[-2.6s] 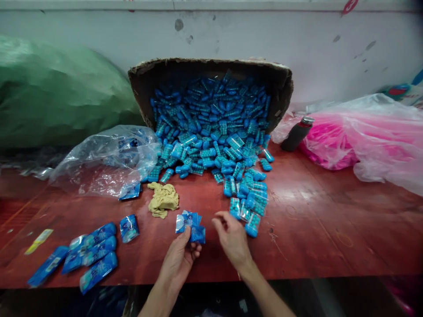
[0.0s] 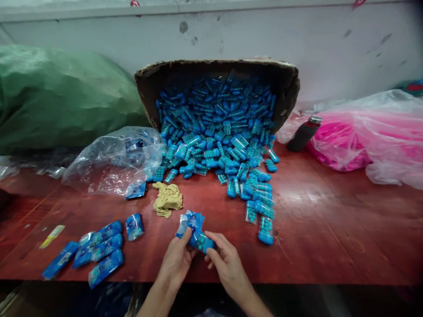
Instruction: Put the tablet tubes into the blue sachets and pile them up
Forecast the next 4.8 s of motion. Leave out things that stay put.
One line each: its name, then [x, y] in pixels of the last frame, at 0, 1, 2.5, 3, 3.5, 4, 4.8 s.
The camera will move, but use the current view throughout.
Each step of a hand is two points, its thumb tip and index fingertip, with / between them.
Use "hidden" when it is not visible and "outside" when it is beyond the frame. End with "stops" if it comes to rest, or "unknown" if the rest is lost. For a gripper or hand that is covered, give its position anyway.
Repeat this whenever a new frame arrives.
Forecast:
blue printed sachet: [194, 238] [200, 242] [199, 244] [198, 242] [131, 236] [125, 235] [125, 235]
blue-capped tablet tube: [204, 242] [204, 246] [202, 249] [201, 244] [131, 236] hidden hidden
left hand: [195, 227]/[194, 230] [202, 233]/[204, 230] [204, 242]/[210, 244] [201, 239]/[208, 239] [123, 245]/[146, 234] [172, 200]/[172, 195] [167, 201]/[166, 199]
right hand: [207, 250]/[202, 233] [202, 260]/[206, 229] [207, 262]/[202, 240] [207, 250]/[203, 234] [208, 243]/[202, 234] [192, 234]/[192, 213] [177, 208]/[179, 205]

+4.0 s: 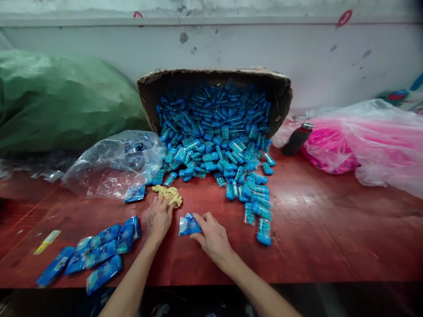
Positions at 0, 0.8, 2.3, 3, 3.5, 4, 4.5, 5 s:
blue-capped tablet tube: [264, 232] [264, 232] [264, 232] [264, 232] [236, 236] [226, 235] [233, 217] [230, 216]
left hand: [173, 203]/[172, 198] [168, 204]/[166, 201] [211, 232]/[206, 230] [212, 238]/[209, 240] [201, 240]/[203, 247] [198, 240]/[202, 245] [206, 239]/[204, 242] [195, 238]/[196, 246]
right hand: [194, 236]/[193, 216] [178, 211]/[180, 207] [213, 227]/[212, 238] [225, 230]/[225, 243] [239, 242]/[232, 230] [224, 238]/[222, 225] [210, 235]/[209, 225] [225, 227]/[224, 216]

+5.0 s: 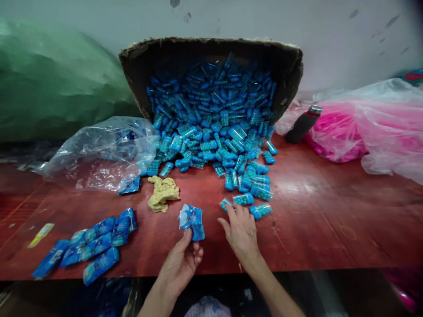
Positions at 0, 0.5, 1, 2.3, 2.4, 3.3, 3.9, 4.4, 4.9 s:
blue printed sachet: [197, 232] [196, 228] [194, 229] [194, 234] [195, 234] [195, 236] [199, 239] [168, 236] [120, 252]
blue-capped tablet tube: [227, 207] [220, 222] [212, 231] [210, 238] [211, 236] [201, 240] [203, 244] [171, 236] hidden
left hand: [192, 230]/[193, 237] [192, 230]/[193, 234] [191, 229]/[193, 232] [191, 228]/[194, 229] [192, 228]/[195, 228] [194, 227]/[197, 229] [203, 240]/[209, 237] [172, 234]/[175, 229] unknown
right hand: [222, 218]/[222, 207] [220, 227]/[217, 212] [216, 239]/[207, 226] [210, 244]/[204, 232] [210, 242]/[206, 229] [204, 250]/[200, 237] [202, 266]/[200, 228] [201, 246]/[197, 224] [200, 216]/[198, 219]

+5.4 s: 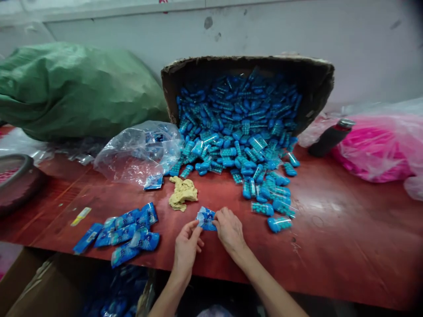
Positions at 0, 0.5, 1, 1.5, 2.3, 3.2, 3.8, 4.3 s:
blue printed sachet: [208, 222] [206, 223] [208, 232] [212, 228] [210, 235] [207, 232] [209, 229] [209, 233]
blue-capped tablet tube: [262, 209] [262, 209] [262, 209] [262, 209] [264, 211] [228, 215] [225, 232] [224, 235]
left hand: [202, 226]/[199, 222] [200, 228]/[197, 224] [211, 229]/[209, 230] [214, 224]/[214, 233] [210, 230]/[207, 238] [203, 230]/[204, 234] [204, 228]/[206, 232] [204, 226]/[206, 226]
right hand: [215, 221]/[215, 220] [217, 217]/[215, 221] [214, 230]/[213, 225] [217, 223]/[218, 236] [245, 203]/[242, 202] [227, 220]/[224, 207] [225, 239]/[219, 223] [226, 243]/[218, 229]

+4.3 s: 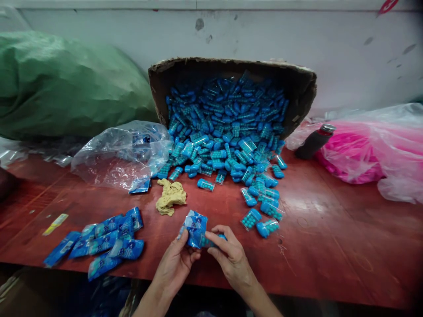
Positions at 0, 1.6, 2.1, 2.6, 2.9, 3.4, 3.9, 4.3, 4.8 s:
blue printed sachet: [196, 238] [204, 246] [175, 236] [108, 228] stops
blue-capped tablet tube: [211, 240] [209, 252] [180, 237] hidden hidden hidden hidden hidden hidden
blue printed sachet: hidden hidden hidden [195, 225] [194, 226] [193, 229] [186, 240] [196, 233] [208, 229]
left hand: [191, 231]/[193, 231] [209, 245]/[214, 245] [185, 233]/[187, 236] unknown
right hand: [213, 248]/[204, 234] [212, 270]/[209, 227] [209, 253]/[204, 231] [202, 222]/[201, 224] [201, 224]/[201, 223] [202, 224]/[199, 225] [205, 215]/[204, 213] [202, 227]/[200, 232] [215, 222]/[215, 236]

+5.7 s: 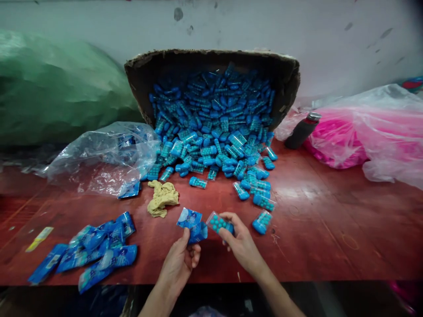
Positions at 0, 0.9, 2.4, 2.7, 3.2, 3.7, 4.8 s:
blue printed sachet: [197, 232] [201, 237] [200, 244] [201, 242] [194, 242] [174, 241] [122, 237]
blue-capped tablet tube: [220, 225] [211, 239] [205, 248] [205, 245] [197, 242] [177, 242] hidden
left hand: [192, 227]/[194, 239] [195, 231]/[198, 238] [203, 241]/[210, 237] [204, 242]/[210, 236] [201, 241]/[208, 240] [173, 240]/[184, 237] [122, 241]/[128, 235]
right hand: [220, 228]/[218, 219] [211, 245]/[209, 232] [208, 257]/[204, 227] [209, 252]/[204, 228] [205, 250]/[199, 231] [195, 251]/[190, 230] [195, 221]/[196, 222]

